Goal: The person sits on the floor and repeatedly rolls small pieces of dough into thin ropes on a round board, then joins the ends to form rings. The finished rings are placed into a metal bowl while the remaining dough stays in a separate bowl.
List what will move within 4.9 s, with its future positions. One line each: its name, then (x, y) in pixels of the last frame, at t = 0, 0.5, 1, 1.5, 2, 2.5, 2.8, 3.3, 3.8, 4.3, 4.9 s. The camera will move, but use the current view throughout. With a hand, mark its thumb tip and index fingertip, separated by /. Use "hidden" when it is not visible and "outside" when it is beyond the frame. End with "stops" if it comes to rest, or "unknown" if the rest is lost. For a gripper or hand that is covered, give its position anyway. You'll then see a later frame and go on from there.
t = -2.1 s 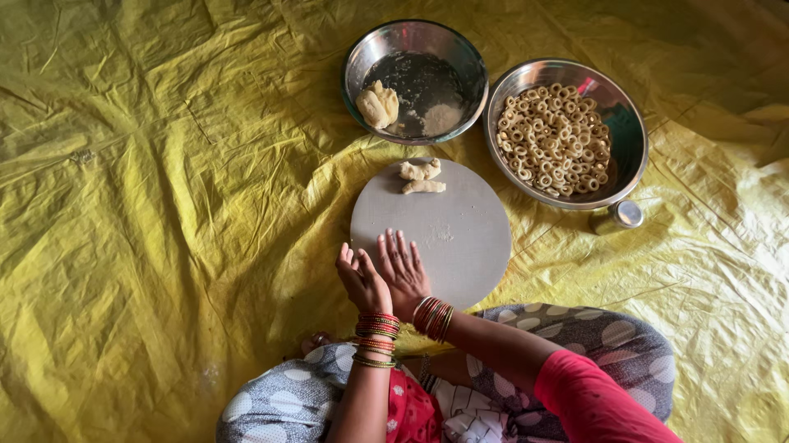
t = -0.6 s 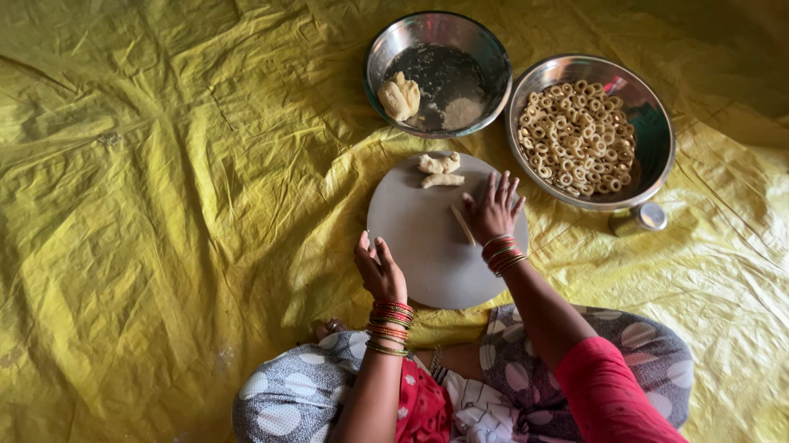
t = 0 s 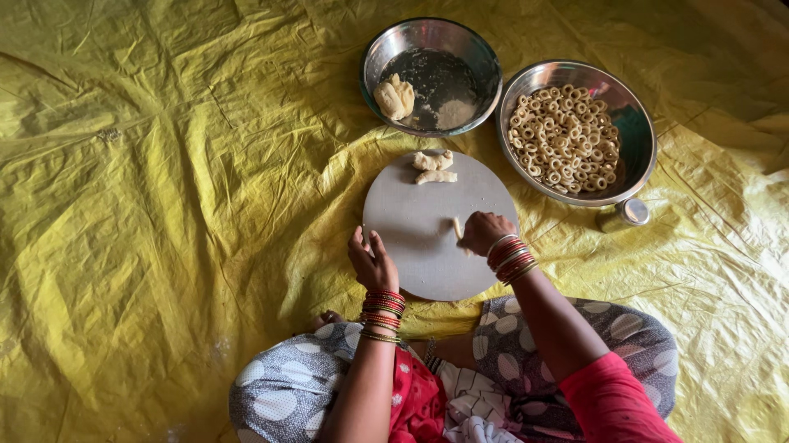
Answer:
thin dough rope: (459, 231) hidden hidden hidden hidden hidden hidden hidden hidden (472, 222) (467, 216)
right hand: (459, 243)/(473, 246) (417, 223)/(449, 186) (420, 232)/(445, 192) (436, 223)/(459, 185) (439, 211)/(476, 180) (440, 211)/(476, 179) (398, 272)/(410, 224) (396, 267)/(414, 219) (400, 258)/(417, 217) (479, 184)/(517, 160) (471, 190)/(506, 169)

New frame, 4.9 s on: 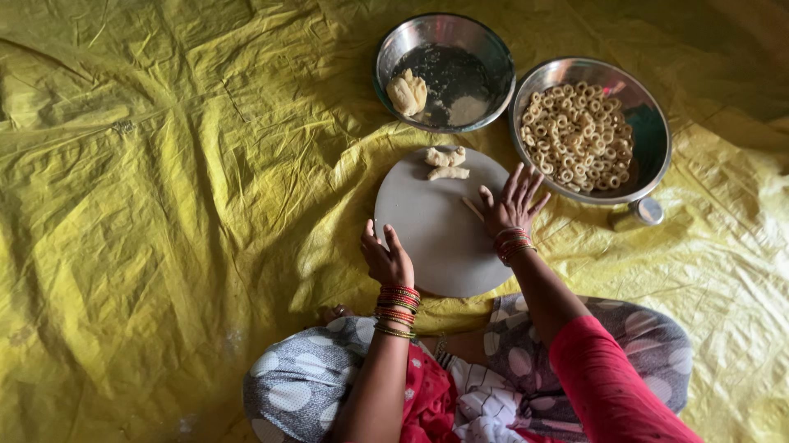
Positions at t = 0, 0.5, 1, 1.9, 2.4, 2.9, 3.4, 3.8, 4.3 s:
thin dough rope: (477, 213) (480, 208) (474, 206) (444, 226) (426, 238) (428, 238) (429, 235) (424, 245) (426, 233)
right hand: (481, 187)/(517, 166) (487, 183)/(525, 162) (476, 187)/(515, 164) (421, 237)/(436, 195) (420, 239)/(435, 195) (417, 243)/(441, 200) (421, 239)/(448, 198) (417, 251)/(435, 207) (420, 237)/(445, 195)

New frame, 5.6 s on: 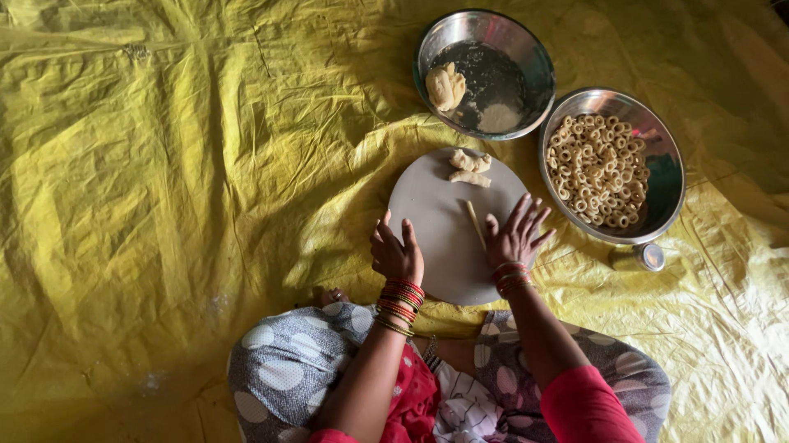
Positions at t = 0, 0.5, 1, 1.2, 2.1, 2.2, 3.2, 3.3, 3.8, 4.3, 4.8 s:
thin dough rope: (477, 228) (495, 228) (462, 222) (480, 211) (467, 249) (467, 253) (470, 286) (471, 290) (474, 249) (467, 251) (464, 248)
left hand: (407, 221)/(385, 214) (407, 222)/(387, 213) (409, 226)/(389, 216) (407, 227)/(388, 218) (374, 219)/(368, 195) (335, 233)/(336, 199) (339, 193)/(332, 188) stops
right hand: (489, 217)/(527, 198) (530, 204)/(569, 197) (438, 247)/(473, 221) (473, 215)/(519, 201) (470, 182)/(519, 169) (435, 203)/(477, 183) (453, 201)/(500, 198) (423, 221)/(471, 207) (487, 202)/(526, 202) (444, 248)/(490, 231) (436, 244)/(481, 225)

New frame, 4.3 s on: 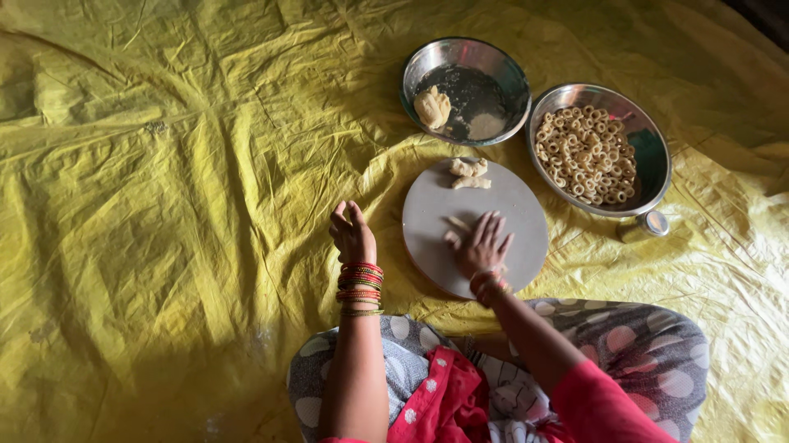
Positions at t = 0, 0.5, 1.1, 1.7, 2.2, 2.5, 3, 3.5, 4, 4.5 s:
thin dough rope: (472, 235) (468, 233) (473, 227) (487, 228) (470, 253) (458, 255) hidden hidden hidden (453, 232)
right hand: (451, 237)/(489, 212) (442, 234)/(479, 209) (456, 229)/(489, 204) (473, 265)/(505, 239) (440, 314)/(471, 276) (439, 315)/(467, 270) (424, 238)/(449, 202) (414, 198)/(444, 166) (417, 198)/(446, 167) (440, 180)/(475, 154)

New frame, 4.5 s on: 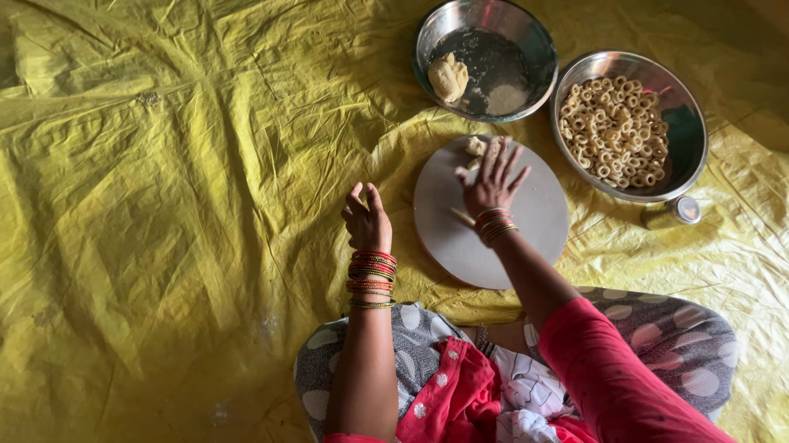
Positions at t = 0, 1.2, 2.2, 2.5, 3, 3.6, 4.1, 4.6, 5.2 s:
thin dough rope: (469, 221) (501, 241) (497, 234) (493, 244) (490, 248) (482, 253) hidden hidden (485, 220)
right hand: (457, 166)/(496, 138) (445, 219)/(483, 191) (454, 241)/(490, 209) (451, 266)/(479, 227) (443, 282)/(473, 239) (437, 248)/(470, 211) (438, 199)/(474, 167) (445, 188)/(484, 160) (479, 174)/(514, 149)

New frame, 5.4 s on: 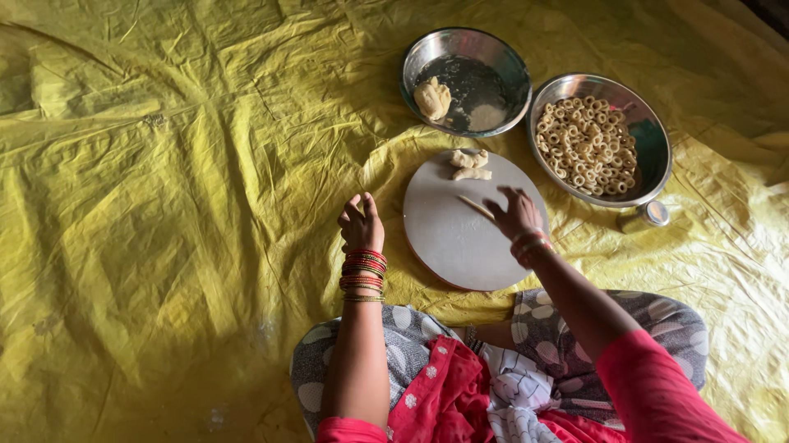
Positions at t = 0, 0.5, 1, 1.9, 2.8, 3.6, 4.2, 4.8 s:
thin dough rope: (486, 213) (487, 220) (487, 233) (469, 267) (477, 243) (465, 249) (466, 250) hidden
left hand: (365, 194)/(356, 197) (367, 208)/(365, 211) (472, 270)/(467, 250) (458, 245)/(459, 239) (458, 253)/(455, 233) (465, 245)/(463, 228) (465, 246)/(472, 233) (462, 255)/(476, 246)
right hand: (485, 204)/(501, 190) (502, 228)/(503, 226) (506, 234)/(498, 223) (470, 266)/(462, 260) (485, 245)/(476, 244) (473, 255)/(463, 256) (471, 256)/(459, 256) (470, 257)/(466, 265)

